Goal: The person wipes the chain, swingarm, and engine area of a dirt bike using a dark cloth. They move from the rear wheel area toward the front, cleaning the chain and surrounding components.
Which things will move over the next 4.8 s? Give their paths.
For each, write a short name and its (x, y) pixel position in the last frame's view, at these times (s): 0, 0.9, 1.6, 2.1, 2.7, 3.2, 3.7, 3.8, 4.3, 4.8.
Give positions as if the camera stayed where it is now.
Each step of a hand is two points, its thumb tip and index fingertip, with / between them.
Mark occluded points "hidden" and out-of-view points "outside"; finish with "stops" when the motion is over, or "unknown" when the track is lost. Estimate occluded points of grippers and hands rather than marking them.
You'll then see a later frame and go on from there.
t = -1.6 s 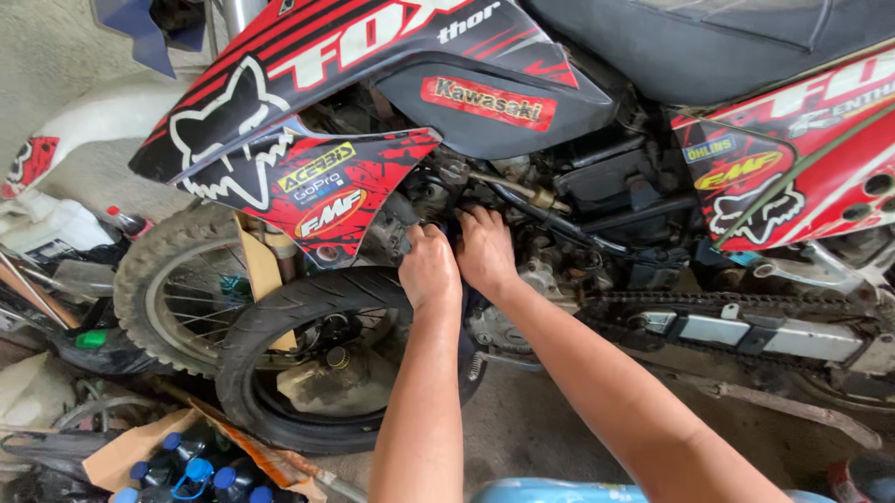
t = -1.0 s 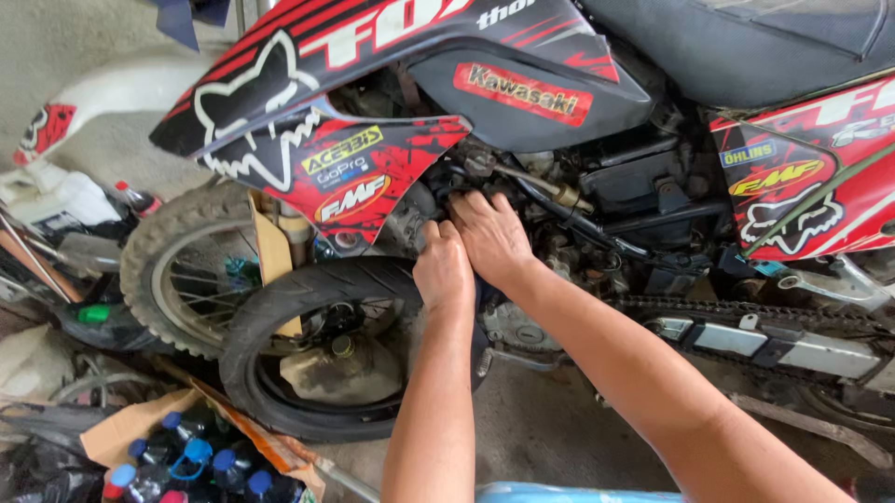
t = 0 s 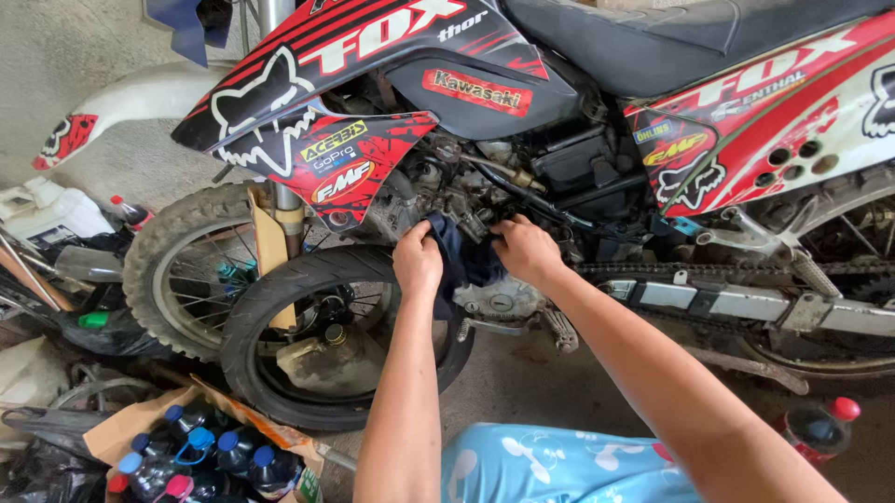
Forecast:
dark navy cloth: (463, 261) (480, 277) (508, 277) (489, 280) (514, 288) (461, 278) (464, 270) (463, 267) stops
left hand: (425, 235)/(429, 221) (434, 234)/(428, 209) (458, 233)/(464, 223) (450, 238)/(454, 230) (427, 232)/(391, 226) (426, 215)/(383, 209) (420, 215)/(386, 202) stops
right hand: (498, 246)/(498, 229) (483, 228)/(476, 212) (498, 201)/(490, 212) (530, 209)/(515, 213) (508, 215)/(520, 198) (435, 211)/(429, 186) (451, 195)/(434, 179) (447, 194)/(433, 181) (438, 185)/(437, 178) (427, 188)/(433, 178)

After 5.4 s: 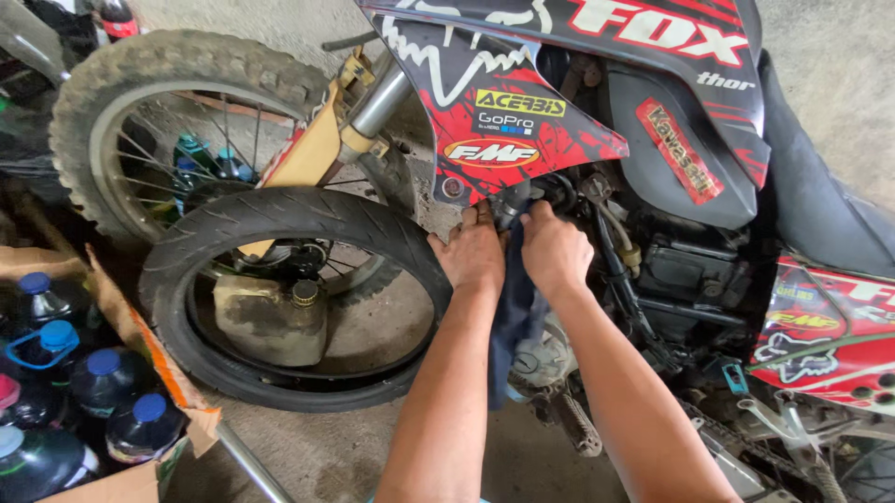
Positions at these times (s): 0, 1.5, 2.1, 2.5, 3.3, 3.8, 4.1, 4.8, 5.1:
left hand: (505, 236)/(481, 200) (506, 234)/(480, 199) (478, 228)/(479, 197) (501, 238)/(479, 207) (506, 236)/(477, 200) stops
right hand: (528, 218)/(540, 219) (520, 215)/(535, 217) (513, 236)/(510, 217) (539, 261)/(536, 250) (535, 229)/(532, 218) (551, 255)/(540, 221) (549, 242)/(536, 207) (551, 237)/(548, 217) (544, 241)/(539, 224)

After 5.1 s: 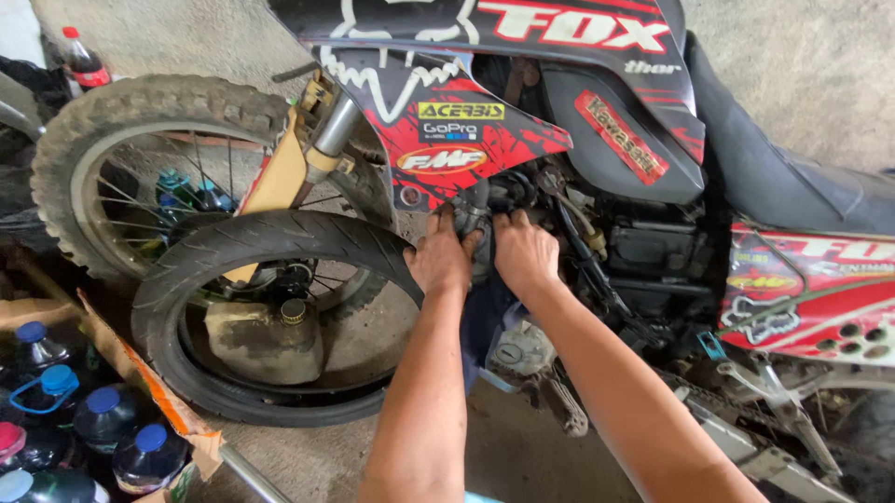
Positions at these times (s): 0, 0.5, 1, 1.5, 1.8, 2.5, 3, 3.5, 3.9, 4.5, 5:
dark navy cloth: (485, 307) (485, 303) (488, 301) (488, 286) (497, 296) (486, 301) (487, 306) (486, 322) (474, 319) (480, 313) (486, 332)
right hand: (508, 235)/(502, 220) (506, 227)/(502, 212) (511, 244)/(502, 226) (512, 225)/(512, 199) (535, 244)/(542, 226) (511, 231)/(507, 219) (528, 242)/(534, 225) (523, 276)/(522, 257) (515, 244)/(514, 239) (523, 253)/(520, 225) (519, 312)/(522, 299)

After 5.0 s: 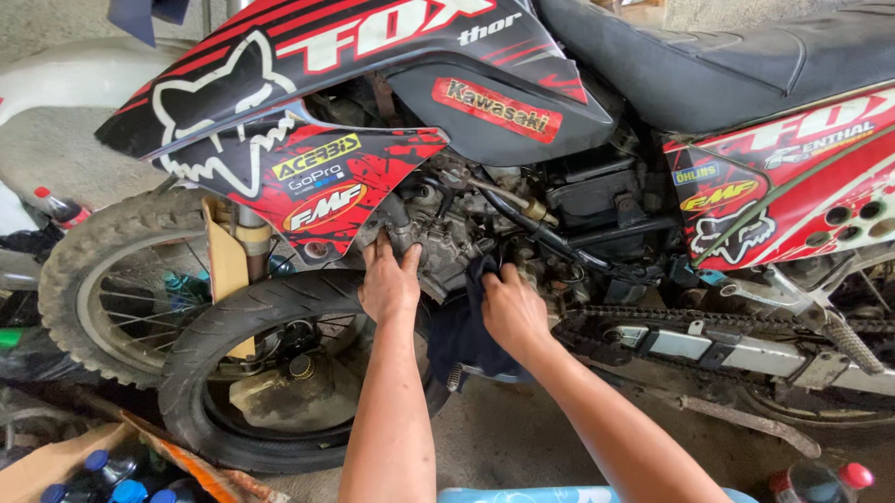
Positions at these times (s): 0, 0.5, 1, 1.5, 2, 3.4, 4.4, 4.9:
dark navy cloth: (466, 330) (462, 321) (466, 319) (477, 341) (505, 349) (500, 326) (493, 326) (491, 334)
left hand: (419, 246)/(381, 228) (418, 247)/(378, 231) (419, 247)/(379, 229) (419, 244)/(382, 227) (450, 294)/(434, 270) (481, 217)/(480, 219) stops
right hand: (491, 299)/(491, 283) (472, 231)/(469, 221) (472, 228)/(473, 224) (511, 331)/(504, 316) (527, 329)/(535, 316) (599, 193)/(605, 143) (598, 202)/(601, 146) (596, 198)/(596, 150)

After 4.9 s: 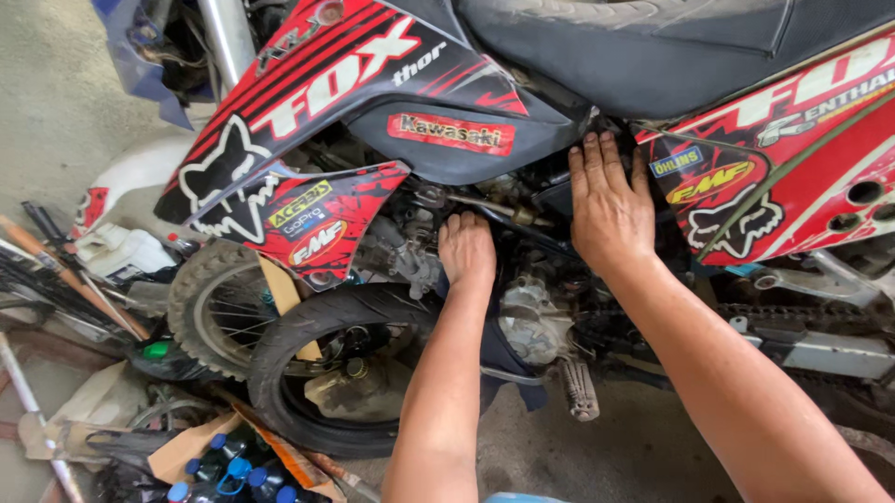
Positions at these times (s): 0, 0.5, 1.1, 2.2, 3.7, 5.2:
dark navy cloth: (496, 342) (498, 348) (493, 347) (498, 317) (494, 328) (489, 325)
right hand: (583, 199)/(576, 146) (584, 199)/(576, 147) (583, 203)/(572, 148) (585, 213)/(577, 149) (574, 214)/(570, 149) (573, 219)/(569, 149)

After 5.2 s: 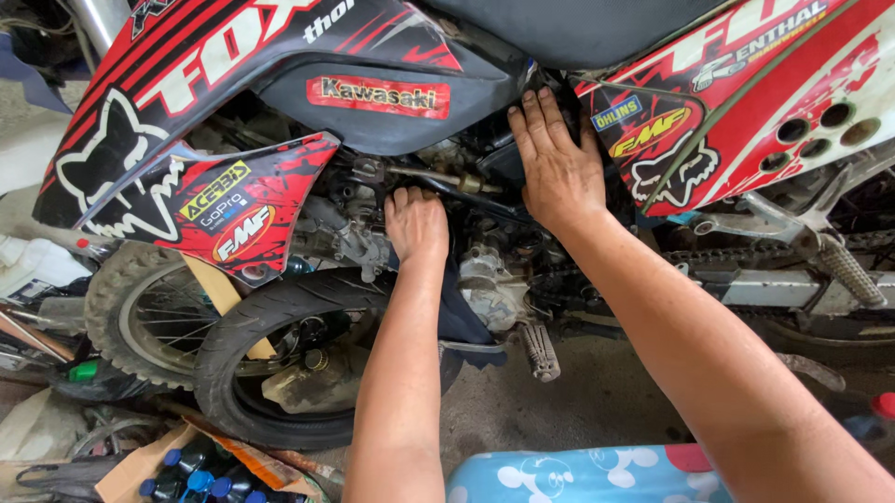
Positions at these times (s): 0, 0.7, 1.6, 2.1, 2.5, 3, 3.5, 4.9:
dark navy cloth: (456, 300) (459, 294) (462, 280) (469, 272) (430, 284) (420, 297) (442, 306) (522, 288)
left hand: (428, 208)/(424, 201) (429, 205)/(428, 204) (413, 197)/(415, 195) (436, 217)/(437, 210) (367, 232)/(362, 216) (355, 242)/(349, 223) (363, 267)/(362, 229) (378, 241)/(343, 261)
right hand: (528, 181)/(516, 108) (530, 179)/(519, 109) (532, 178)/(521, 108) (531, 183)/(524, 107) (543, 183)/(530, 101) (474, 265)/(466, 264) (481, 268)/(470, 269) (455, 191)/(432, 159)

